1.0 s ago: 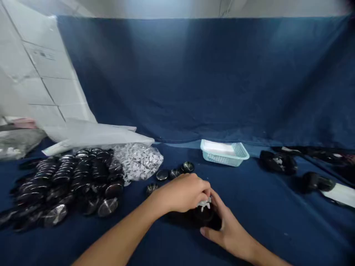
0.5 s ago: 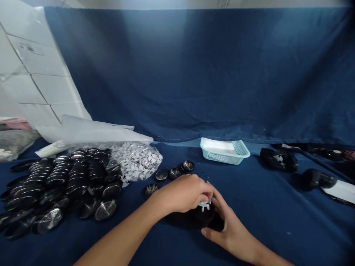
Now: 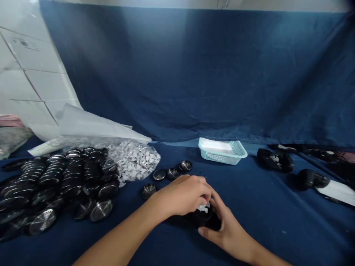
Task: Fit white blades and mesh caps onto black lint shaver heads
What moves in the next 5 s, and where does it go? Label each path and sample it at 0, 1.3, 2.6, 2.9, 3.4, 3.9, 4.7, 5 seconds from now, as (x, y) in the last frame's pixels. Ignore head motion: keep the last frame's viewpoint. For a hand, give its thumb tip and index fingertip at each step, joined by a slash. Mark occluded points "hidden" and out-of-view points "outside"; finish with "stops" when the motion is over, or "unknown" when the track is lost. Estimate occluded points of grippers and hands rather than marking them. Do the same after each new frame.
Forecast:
black lint shaver body: (201, 217) (191, 216) (192, 218) (193, 217) stops
white shaver blade: (204, 208) (203, 215) (198, 213) (200, 212) (201, 210) stops
left hand: (206, 200)/(209, 206) (194, 243)/(199, 198) (197, 237)/(196, 194) (197, 236)/(196, 195) (196, 233)/(193, 195) (196, 233)/(194, 193) (196, 231)/(195, 197) (197, 232)/(195, 196)
right hand: (202, 230)/(206, 184) (215, 212)/(200, 217) (204, 208)/(207, 217) (207, 207)/(208, 215) (200, 194)/(207, 206) (206, 209)/(193, 203) (205, 204)/(205, 210) (205, 204)/(205, 210)

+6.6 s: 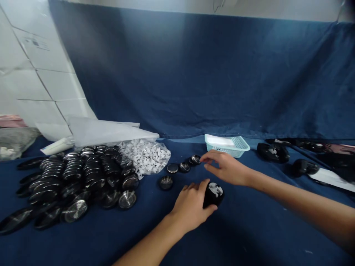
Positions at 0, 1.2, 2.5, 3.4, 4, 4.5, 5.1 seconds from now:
black lint shaver body: (211, 197) (210, 196) (208, 198) (208, 207) (210, 217) (212, 220) (211, 206)
round metal mesh cap with black rim: (184, 167) (217, 187) (218, 191) (222, 207) (225, 212) (226, 217) (223, 198)
left hand: (215, 209)/(209, 180) (214, 208)/(205, 173) (212, 213)/(210, 170) (213, 228)/(217, 181) (213, 243)/(220, 187) (216, 245)/(220, 188) (215, 224)/(210, 173)
right hand: (207, 165)/(200, 162) (221, 198)/(219, 187) (222, 206)/(212, 192) (236, 209)/(219, 225) (220, 227)/(217, 214) (221, 211)/(222, 210) (219, 207)/(217, 201)

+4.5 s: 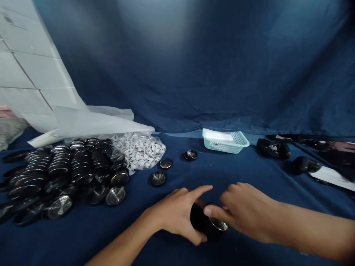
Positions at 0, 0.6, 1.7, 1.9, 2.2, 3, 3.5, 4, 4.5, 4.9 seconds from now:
black lint shaver body: (202, 222) (203, 206) (202, 197) (203, 198) (202, 197) (202, 200) (202, 199) (193, 197) (194, 195) (205, 196)
round metal mesh cap with black rim: (217, 220) (215, 199) (210, 189) (211, 189) (211, 191) hidden hidden (203, 192) (202, 186) (206, 179)
left hand: (204, 249)/(214, 187) (205, 225)/(204, 171) (205, 211)/(196, 165) (205, 210)/(197, 166) (207, 211)/(193, 169) (209, 212)/(200, 189) (207, 210)/(198, 189) (200, 214)/(193, 193) (200, 209)/(191, 191) (212, 203)/(199, 176)
right hand: (212, 213)/(214, 211) (210, 208)/(209, 201) (209, 199)/(205, 188) (201, 190)/(210, 186) (216, 206)/(212, 188) (204, 191)/(207, 190) (201, 184)/(205, 180) (194, 200)/(199, 187) (195, 190)/(200, 181) (208, 197)/(204, 167)

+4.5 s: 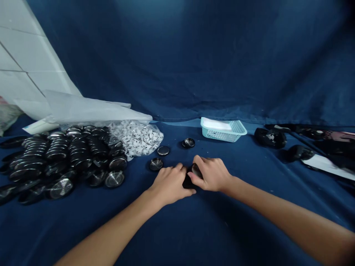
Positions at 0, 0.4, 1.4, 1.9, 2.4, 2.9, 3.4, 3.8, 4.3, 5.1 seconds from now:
black lint shaver body: (189, 180) (199, 180) (210, 191) (206, 197) (206, 196) (197, 170) (200, 169) (198, 166) stops
round metal mesh cap with black rim: (197, 171) (200, 164) (199, 177) (195, 189) (194, 185) hidden hidden hidden hidden hidden
left hand: (195, 192)/(186, 177) (206, 186)/(194, 162) (205, 192)/(200, 162) (209, 207)/(204, 171) (207, 202)/(202, 169) (189, 176)/(191, 155) (188, 177)/(189, 154) (188, 174)/(184, 154) (184, 177)/(184, 156) (183, 173)/(184, 153)
right hand: (190, 175)/(195, 168) (201, 180)/(200, 153) (205, 167)/(202, 202) (202, 174)/(202, 214) (200, 173)/(202, 208) (197, 181)/(196, 158) (207, 181)/(203, 160) (208, 173)/(203, 158) (209, 173)/(203, 158) (208, 172)/(207, 161)

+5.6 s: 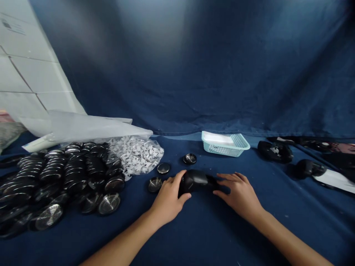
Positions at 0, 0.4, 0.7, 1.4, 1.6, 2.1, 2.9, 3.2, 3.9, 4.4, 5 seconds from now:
round metal mesh cap with black rim: hidden (188, 175) (189, 173) (195, 164) (189, 180) (191, 170) (190, 185) (185, 180) (185, 191) (191, 206) (180, 186)
left hand: (188, 194)/(186, 171) (189, 183)/(186, 172) (189, 186)/(189, 175) (189, 188)/(188, 174) (185, 183)/(182, 173) (178, 177)/(177, 174) (177, 173)/(180, 170) (184, 178)/(183, 171) (192, 197)/(189, 190) (193, 189)/(190, 177) (198, 199)/(190, 173)
right hand: (216, 189)/(216, 184) (220, 178)/(217, 181) (215, 184)/(212, 174) (212, 187)/(208, 175) (214, 199)/(208, 175) (212, 198)/(208, 178) (217, 187)/(212, 181) (219, 181)/(215, 174) (220, 183)/(216, 171) (225, 188)/(218, 185) (221, 183)/(214, 183)

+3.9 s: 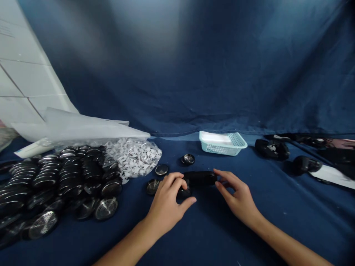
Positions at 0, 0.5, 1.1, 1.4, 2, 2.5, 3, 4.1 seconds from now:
black lint shaver body: (196, 181) (197, 190) (197, 186) (181, 178) (191, 193) (201, 190) (200, 189) (197, 193)
round metal mesh cap with black rim: (184, 193) (190, 208) (177, 188) (171, 177) (202, 192) hidden hidden (209, 182)
left hand: (190, 198)/(187, 192) (191, 191)/(188, 179) (196, 200)/(188, 175) (177, 182)/(168, 166) (195, 197)/(190, 181) (186, 189)/(187, 180) (187, 189)/(186, 177) (177, 175)/(182, 176)
right hand: (218, 183)/(214, 171) (223, 188)/(217, 185) (219, 183)/(212, 183) (216, 188)/(208, 179) (216, 187)/(210, 177) (211, 185)/(206, 177) (210, 191)/(206, 174) (211, 192)/(205, 180)

